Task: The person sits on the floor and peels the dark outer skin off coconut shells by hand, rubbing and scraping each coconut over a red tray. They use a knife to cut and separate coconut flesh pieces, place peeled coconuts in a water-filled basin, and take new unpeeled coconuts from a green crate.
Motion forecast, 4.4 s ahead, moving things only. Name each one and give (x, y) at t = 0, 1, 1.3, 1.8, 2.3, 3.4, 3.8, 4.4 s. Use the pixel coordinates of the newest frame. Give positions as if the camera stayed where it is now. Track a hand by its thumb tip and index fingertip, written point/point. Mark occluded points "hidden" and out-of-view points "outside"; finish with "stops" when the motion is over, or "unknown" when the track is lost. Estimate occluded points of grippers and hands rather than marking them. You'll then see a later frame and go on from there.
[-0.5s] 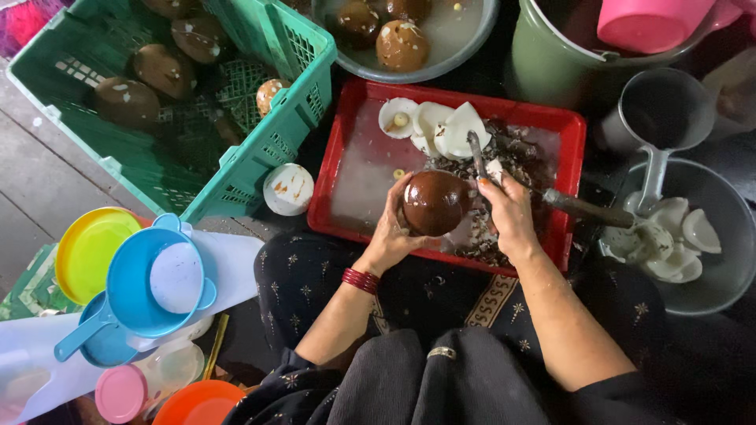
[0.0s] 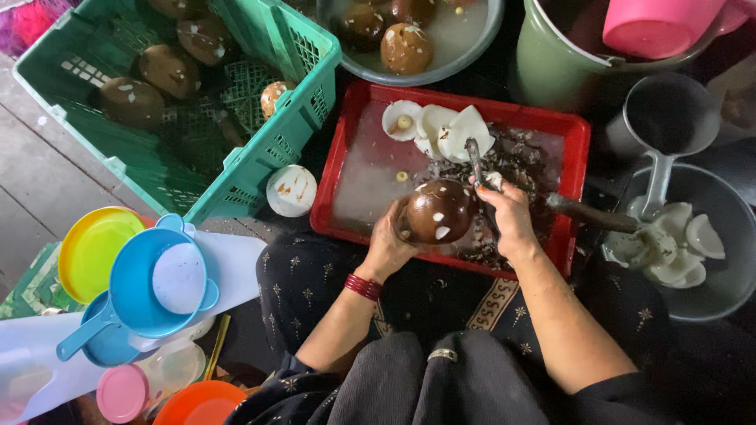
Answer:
brown shelled coconut: (438, 211) (441, 211) (431, 214) (428, 217) (416, 212) (444, 217) (438, 202) (445, 203)
small metal peeling knife: (477, 169) (471, 169) (456, 177) (469, 184) (463, 185) hidden hidden hidden
left hand: (432, 244)/(414, 193) (455, 246)/(419, 182) (450, 239)/(407, 175) (439, 257)/(411, 187) (439, 243)/(402, 182) (459, 243)/(445, 185) (453, 228)/(442, 170) (452, 235)/(453, 173)
right hand: (481, 190)/(472, 181) (477, 186)/(466, 182) (467, 191)/(452, 191) (483, 193)/(468, 193) (475, 194)/(456, 191) (449, 193)/(447, 198) (457, 181)/(460, 166) (481, 209)/(503, 190)

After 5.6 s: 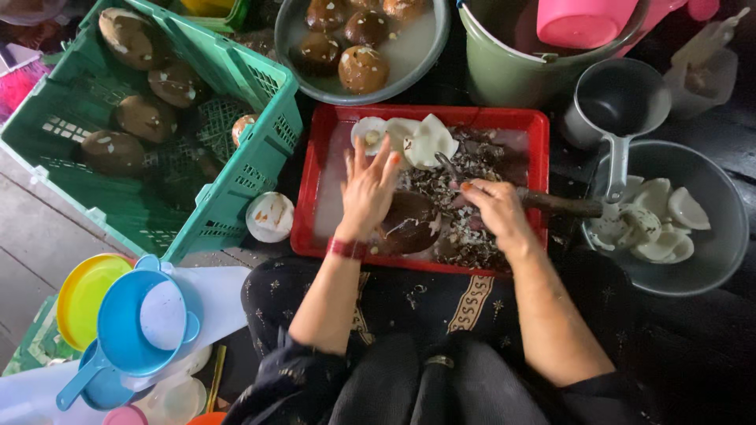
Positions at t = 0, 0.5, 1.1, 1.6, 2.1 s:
brown shelled coconut: (409, 222) (418, 218) (413, 210) (426, 217) (425, 212)
small metal peeling knife: (452, 175) (427, 190) (391, 212) hidden hidden
left hand: (397, 166)/(390, 140) (436, 241)/(416, 191) (434, 236)/(414, 182) (437, 241)/(424, 191) (444, 235)/(421, 193)
right hand: (467, 186)/(456, 187) (433, 200)/(426, 189) (420, 212)/(419, 186) (434, 202)/(432, 192) (439, 198)/(437, 190)

